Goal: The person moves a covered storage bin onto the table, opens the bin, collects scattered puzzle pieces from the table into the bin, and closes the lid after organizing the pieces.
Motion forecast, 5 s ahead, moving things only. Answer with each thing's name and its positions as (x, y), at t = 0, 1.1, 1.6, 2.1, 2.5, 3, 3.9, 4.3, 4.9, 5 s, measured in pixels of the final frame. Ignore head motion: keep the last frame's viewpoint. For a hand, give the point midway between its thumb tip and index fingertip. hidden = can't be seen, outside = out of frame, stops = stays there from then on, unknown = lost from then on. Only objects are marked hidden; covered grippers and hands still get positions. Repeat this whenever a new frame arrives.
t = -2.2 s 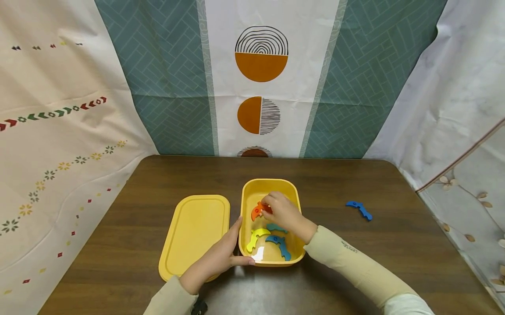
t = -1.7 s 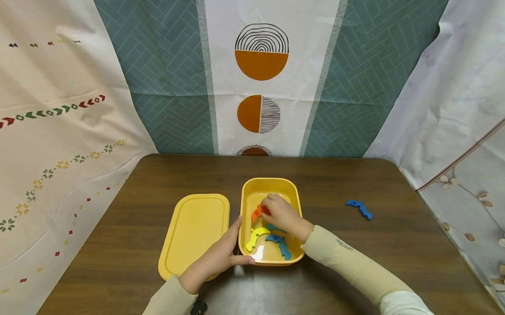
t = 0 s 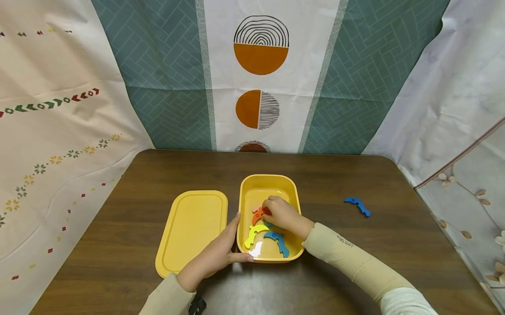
right hand: (260, 215) (263, 203) (274, 197) (292, 189) (310, 190) (327, 192) (349, 206) stops

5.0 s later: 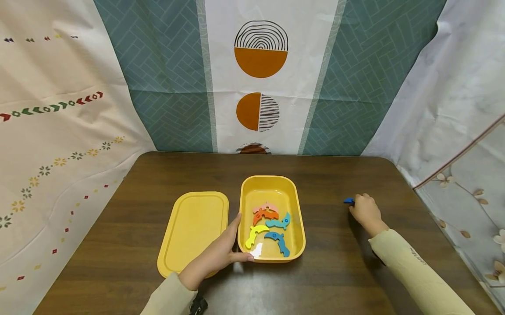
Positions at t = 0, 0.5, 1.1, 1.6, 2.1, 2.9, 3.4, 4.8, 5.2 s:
dark blue puzzle piece: (351, 201) (354, 201) (355, 201) (355, 201) (348, 195) (331, 191) (322, 191) (282, 189) (277, 191)
right hand: (352, 206) (356, 205) (361, 207) (360, 208) (350, 199) (333, 194) (322, 193) (281, 191) (276, 194)

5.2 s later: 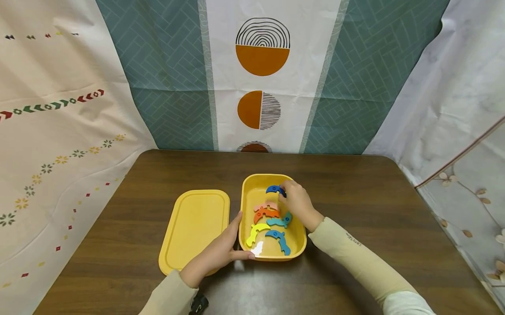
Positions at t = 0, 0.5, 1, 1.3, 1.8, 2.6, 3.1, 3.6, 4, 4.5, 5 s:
right hand: (278, 193) (274, 196) (275, 200) (274, 200) (275, 201) (270, 193) (267, 204) (248, 218) (224, 226) (210, 234) (209, 238)

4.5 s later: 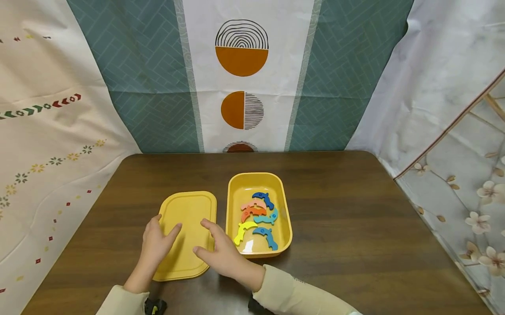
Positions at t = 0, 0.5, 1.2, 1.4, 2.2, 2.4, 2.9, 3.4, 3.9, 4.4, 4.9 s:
yellow bin lid: (184, 234) (184, 234) (185, 233) (185, 234) (180, 233) (179, 233) (174, 232) (175, 231) (176, 228) (185, 224) (195, 221)
left hand: (165, 221) (165, 227) (164, 230) (163, 231) (157, 228) (154, 229) (146, 228) unknown
right hand: (195, 234) (194, 238) (200, 244) (200, 243) (196, 239) (195, 237) (191, 233) (191, 230) (196, 228) (205, 221) (216, 217)

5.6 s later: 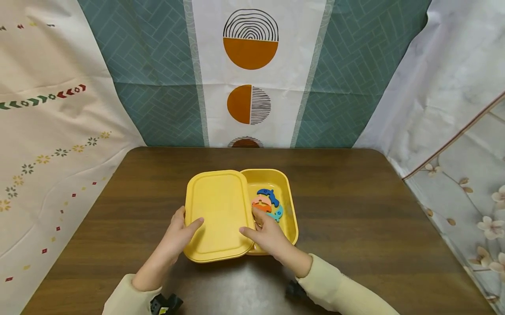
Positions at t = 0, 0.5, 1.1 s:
yellow bin lid: (219, 214) (226, 213) (238, 213)
left hand: (190, 213) (197, 212) (209, 211)
right hand: (242, 216) (250, 217) (262, 217)

